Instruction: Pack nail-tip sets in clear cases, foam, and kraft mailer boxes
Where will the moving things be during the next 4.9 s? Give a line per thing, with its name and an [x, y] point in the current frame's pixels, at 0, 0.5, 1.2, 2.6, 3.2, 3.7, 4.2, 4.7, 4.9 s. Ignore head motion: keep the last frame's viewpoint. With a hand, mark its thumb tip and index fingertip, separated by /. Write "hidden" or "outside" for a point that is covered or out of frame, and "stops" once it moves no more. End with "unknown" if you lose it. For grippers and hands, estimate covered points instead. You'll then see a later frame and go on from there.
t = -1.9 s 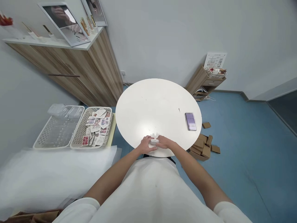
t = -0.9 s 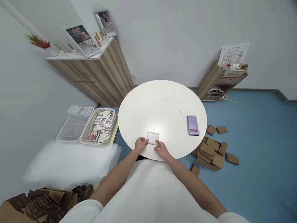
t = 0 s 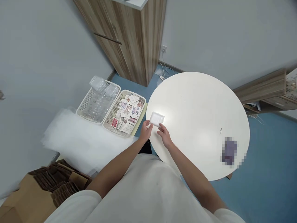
kraft mailer box: [26, 201] [26, 201] [26, 201] [45, 213] outside outside [47, 219] [63, 222] [73, 211]
left hand: [152, 124]/[149, 121] [150, 120]/[150, 116] [153, 138]/[151, 132] outside outside outside outside outside outside
right hand: [158, 131]/[160, 123] [156, 126]/[159, 118] [165, 143]/[165, 136] [65, 222]/[61, 215] outside outside/[54, 217] outside/[69, 200] outside/[71, 220] outside/[83, 210]

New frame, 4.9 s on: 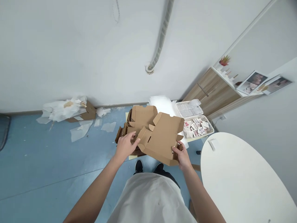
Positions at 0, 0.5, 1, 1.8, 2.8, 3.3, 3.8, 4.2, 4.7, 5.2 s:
kraft mailer box: [162, 138] [191, 150] [250, 200] [244, 196] [239, 192] [244, 193] [240, 194] [231, 188] [233, 189] [228, 188]
left hand: [139, 139]/[137, 133] [172, 137]/[169, 137] [227, 177]/[222, 176] [221, 182]/[225, 177] [213, 188]/[222, 184] [219, 188]/[234, 183] [213, 188]/[228, 186] [205, 172]/[210, 161] [214, 173]/[214, 171] [210, 173]/[209, 171]
right hand: [174, 147]/[177, 142] [203, 165]/[204, 158] outside/[253, 215] [250, 221]/[251, 220] [247, 206]/[244, 204] [248, 210]/[246, 204] [232, 207]/[250, 206] [217, 206]/[234, 199] [214, 201]/[231, 197] [210, 199]/[228, 194]

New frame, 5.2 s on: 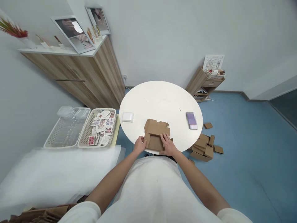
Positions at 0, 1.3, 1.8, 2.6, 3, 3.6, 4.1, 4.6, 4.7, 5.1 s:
kraft mailer box: [156, 135] [161, 128] [166, 125] [166, 125] [167, 123] [168, 119] [169, 115] stops
left hand: [145, 141]/[144, 139] [156, 145]/[153, 126] [164, 142]/[157, 126] [166, 139]/[157, 125] [166, 138]/[157, 123] [165, 132]/[162, 125] [166, 130]/[160, 122] [159, 133]/[154, 127] [156, 133]/[151, 127] [131, 127]/[127, 122]
right hand: [160, 155]/[161, 135] [166, 144]/[168, 128] [181, 130]/[178, 130] [176, 134]/[177, 132] [175, 133]/[177, 133] [178, 136]/[176, 128] [179, 133]/[178, 123] [178, 136]/[180, 127] [178, 135]/[182, 126] [153, 134]/[152, 128]

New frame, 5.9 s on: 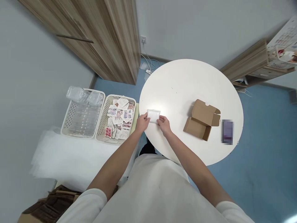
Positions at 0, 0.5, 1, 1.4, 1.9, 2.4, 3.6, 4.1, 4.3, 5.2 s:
white foam-wrapped nail case: [153, 116] [180, 122] [198, 131] [194, 133] [193, 134] [195, 134] hidden hidden hidden hidden
kraft mailer box: [201, 120] [201, 120] [201, 120] [195, 124] [195, 124] [194, 125] [200, 136] [196, 136] [192, 137] [186, 140]
left hand: [149, 119]/[148, 113] [174, 124]/[174, 117] [195, 137]/[197, 131] [193, 141]/[194, 136] [193, 141]/[191, 140] [186, 115]/[182, 117] [192, 134]/[187, 130] [191, 145]/[188, 138] [186, 146]/[183, 138] [175, 147]/[175, 135]
right hand: [158, 120]/[159, 117] [185, 128]/[186, 124] [203, 135]/[202, 132] [200, 138]/[197, 135] [198, 138]/[196, 135] [224, 121]/[209, 119] [225, 136]/[210, 132] [204, 148]/[202, 140] [197, 153]/[195, 143] [196, 153]/[199, 142]

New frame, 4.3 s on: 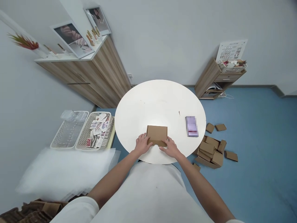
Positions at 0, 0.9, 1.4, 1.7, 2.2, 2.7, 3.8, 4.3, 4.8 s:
kraft mailer box: [157, 135] [154, 136] [153, 135] [154, 135] [155, 135] [157, 138] [157, 147] [187, 152] [218, 159]
left hand: [151, 143]/[150, 138] [139, 145]/[138, 134] [137, 136]/[139, 130] [137, 136]/[139, 132] [136, 135]/[137, 131] [139, 145]/[140, 139] [146, 145]/[144, 140] [197, 154]/[192, 141] unknown
right hand: [160, 148]/[161, 140] [155, 147]/[160, 137] [157, 134]/[156, 133] [158, 135]/[157, 133] [159, 138]/[160, 135] [159, 147]/[161, 141] [161, 150]/[163, 142] [213, 161]/[215, 152] [252, 175]/[265, 174]

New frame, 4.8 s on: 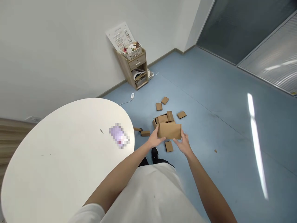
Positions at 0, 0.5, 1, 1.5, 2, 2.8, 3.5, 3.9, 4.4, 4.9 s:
kraft mailer box: [170, 131] [171, 124] [171, 124] hidden hidden hidden hidden hidden hidden hidden
right hand: [174, 140]/[181, 130] [155, 157]/[154, 148] [129, 171]/[128, 161] outside outside outside outside outside outside outside

